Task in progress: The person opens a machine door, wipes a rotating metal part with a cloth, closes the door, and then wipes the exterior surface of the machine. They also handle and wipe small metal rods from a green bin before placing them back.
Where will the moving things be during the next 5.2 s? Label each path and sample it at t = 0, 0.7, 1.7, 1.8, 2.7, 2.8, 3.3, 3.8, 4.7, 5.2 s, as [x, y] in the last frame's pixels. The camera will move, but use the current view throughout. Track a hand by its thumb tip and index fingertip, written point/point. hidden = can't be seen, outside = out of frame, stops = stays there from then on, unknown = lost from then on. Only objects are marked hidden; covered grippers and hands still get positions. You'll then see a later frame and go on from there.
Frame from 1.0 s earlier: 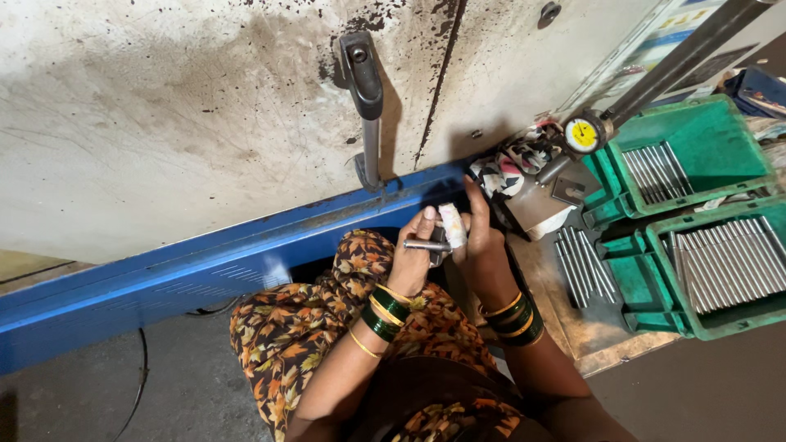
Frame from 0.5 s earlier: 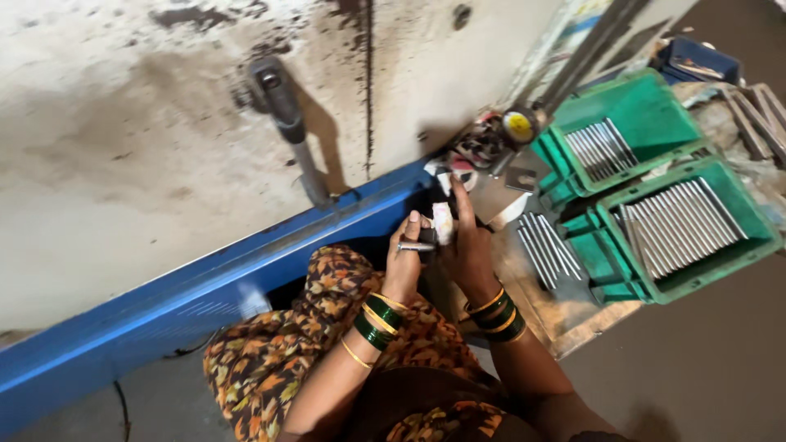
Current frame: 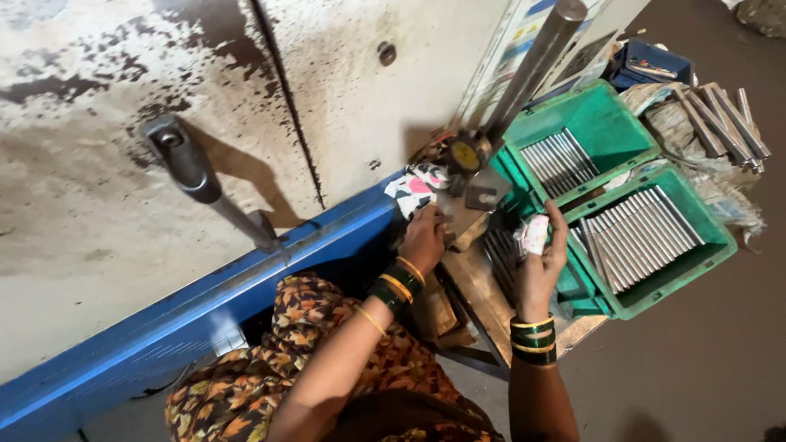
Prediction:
shiny steel rod: hidden hidden [424, 261] [410, 273] [413, 267] [400, 271] [421, 268] [407, 273] [442, 220] hidden
left hand: [444, 222]/[441, 214] [488, 218]/[489, 205] [404, 239]/[420, 256] [395, 239]/[411, 259] [409, 255]/[416, 257] [425, 263]/[417, 262] [393, 250]/[423, 260] [380, 246]/[419, 263] [450, 238]/[450, 228] [473, 215]/[469, 184]
right hand: [531, 230]/[547, 202] [531, 238]/[541, 215] [446, 237]/[461, 205] [429, 244]/[444, 211] [430, 248]/[441, 219] [425, 253]/[439, 221] [443, 242]/[449, 214] [428, 249]/[443, 218] [546, 232]/[560, 208] [538, 244]/[551, 222]

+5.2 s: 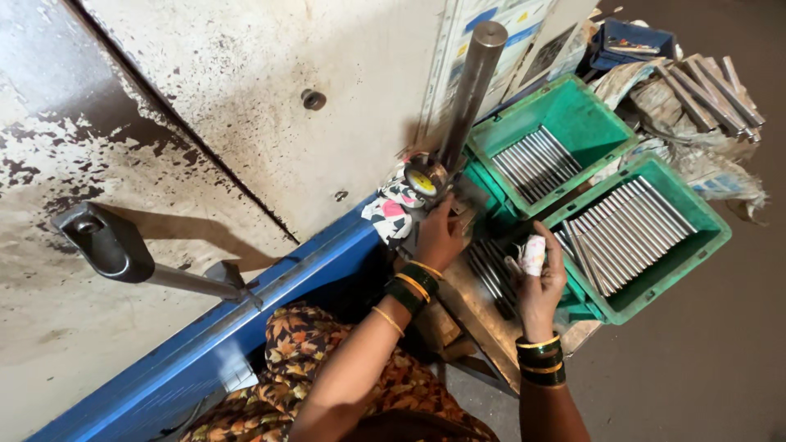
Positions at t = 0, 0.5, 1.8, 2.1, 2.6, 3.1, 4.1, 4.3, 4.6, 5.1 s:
white cloth with pink and black pattern: [392, 211] [392, 211] [392, 211] [392, 211] [392, 211] [392, 211] [303, 361] [305, 400] [225, 432] [204, 402]
left hand: [460, 225]/[453, 194] [446, 254]/[441, 221] [465, 237]/[478, 214] [441, 285]/[445, 268] [348, 356]/[350, 341] [335, 361]/[337, 348] [276, 347]/[303, 317] [285, 380]/[311, 338] [189, 429]/[213, 361] [199, 416]/[212, 362]
right hand: [526, 250]/[537, 226] [521, 242]/[532, 219] [528, 239]/[532, 209] [542, 192]/[537, 173] [508, 161]/[512, 153] [507, 181]/[515, 165] [294, 360]/[278, 328] [253, 407]/[240, 351] outside/[197, 419] outside/[197, 423]

